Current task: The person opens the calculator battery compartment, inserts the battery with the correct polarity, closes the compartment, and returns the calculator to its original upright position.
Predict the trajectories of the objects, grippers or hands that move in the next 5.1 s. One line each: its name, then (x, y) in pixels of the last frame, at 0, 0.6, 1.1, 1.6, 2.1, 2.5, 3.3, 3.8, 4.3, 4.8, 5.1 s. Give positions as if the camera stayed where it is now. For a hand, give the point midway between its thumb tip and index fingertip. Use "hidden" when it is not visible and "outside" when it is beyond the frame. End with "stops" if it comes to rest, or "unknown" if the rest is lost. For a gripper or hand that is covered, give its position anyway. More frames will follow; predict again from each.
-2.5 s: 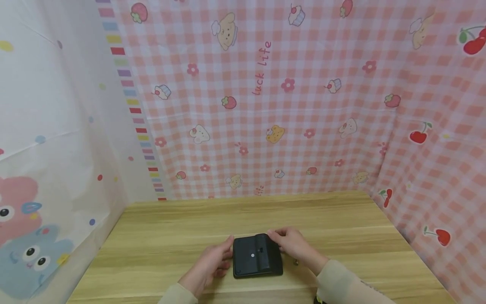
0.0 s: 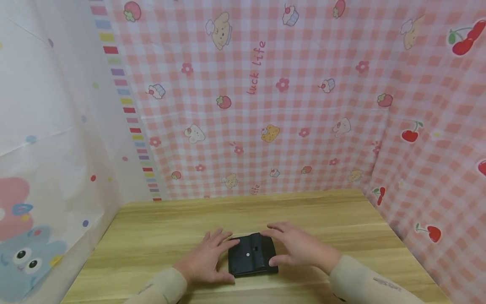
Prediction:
right hand: (263, 242) (256, 252) (256, 256) (256, 257) (257, 257) (257, 256) stops

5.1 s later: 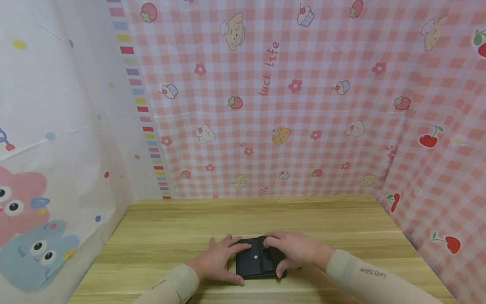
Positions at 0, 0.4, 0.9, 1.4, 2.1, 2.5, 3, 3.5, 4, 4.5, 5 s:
black battery cover: (268, 252) (268, 252) (268, 251) (268, 251) (269, 251) (268, 251) (268, 249) (269, 245) (282, 230) (307, 215) (328, 210)
right hand: (267, 255) (268, 255) (268, 255) (265, 248) (266, 248) (266, 248) (266, 244) (268, 241) (277, 229) (297, 213) (317, 207)

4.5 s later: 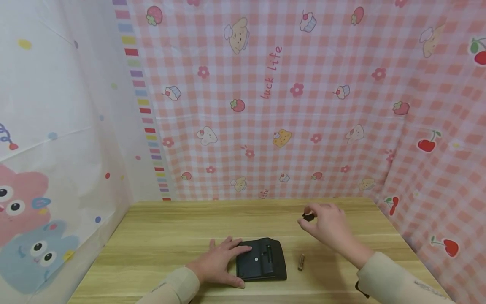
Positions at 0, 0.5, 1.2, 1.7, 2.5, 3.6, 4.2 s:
black battery cover: (308, 217) (328, 212) hidden hidden hidden hidden hidden
right hand: (298, 215) (317, 210) (338, 209) (340, 212) (336, 222) (332, 225) (331, 225)

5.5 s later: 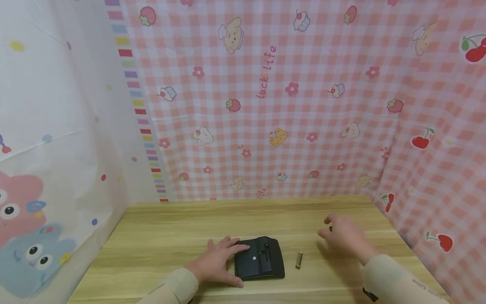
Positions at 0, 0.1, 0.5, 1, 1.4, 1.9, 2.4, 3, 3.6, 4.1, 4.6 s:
gold battery: (299, 260) (299, 260) (299, 260) (299, 260) (299, 260) (298, 261) (300, 254) (299, 253) (299, 250) (298, 246) (297, 242)
right hand: (317, 224) (314, 226) (308, 235) (304, 242) (298, 245) (291, 249) (291, 250) (293, 251) (294, 249) (292, 245) (292, 243)

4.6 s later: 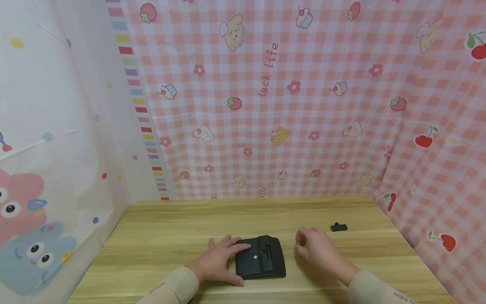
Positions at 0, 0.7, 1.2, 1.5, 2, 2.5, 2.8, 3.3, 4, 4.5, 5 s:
gold battery: (298, 241) (292, 238) (282, 234) (275, 233) (268, 238) (267, 242) (267, 245) (268, 245) (268, 249) stops
right hand: (293, 242) (289, 230) (279, 227) (271, 228) (266, 230) (264, 234) (265, 236) (263, 235) (263, 237) (264, 244) (265, 248)

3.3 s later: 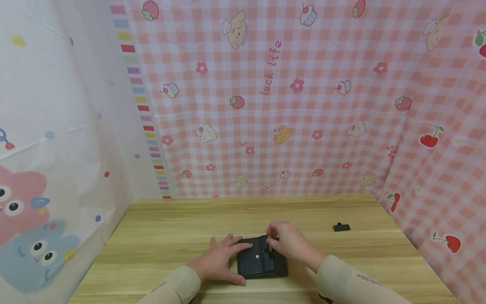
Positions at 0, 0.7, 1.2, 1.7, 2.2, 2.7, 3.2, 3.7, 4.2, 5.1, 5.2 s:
right hand: (265, 235) (265, 236) (266, 243) (267, 248) (267, 250) (268, 251) stops

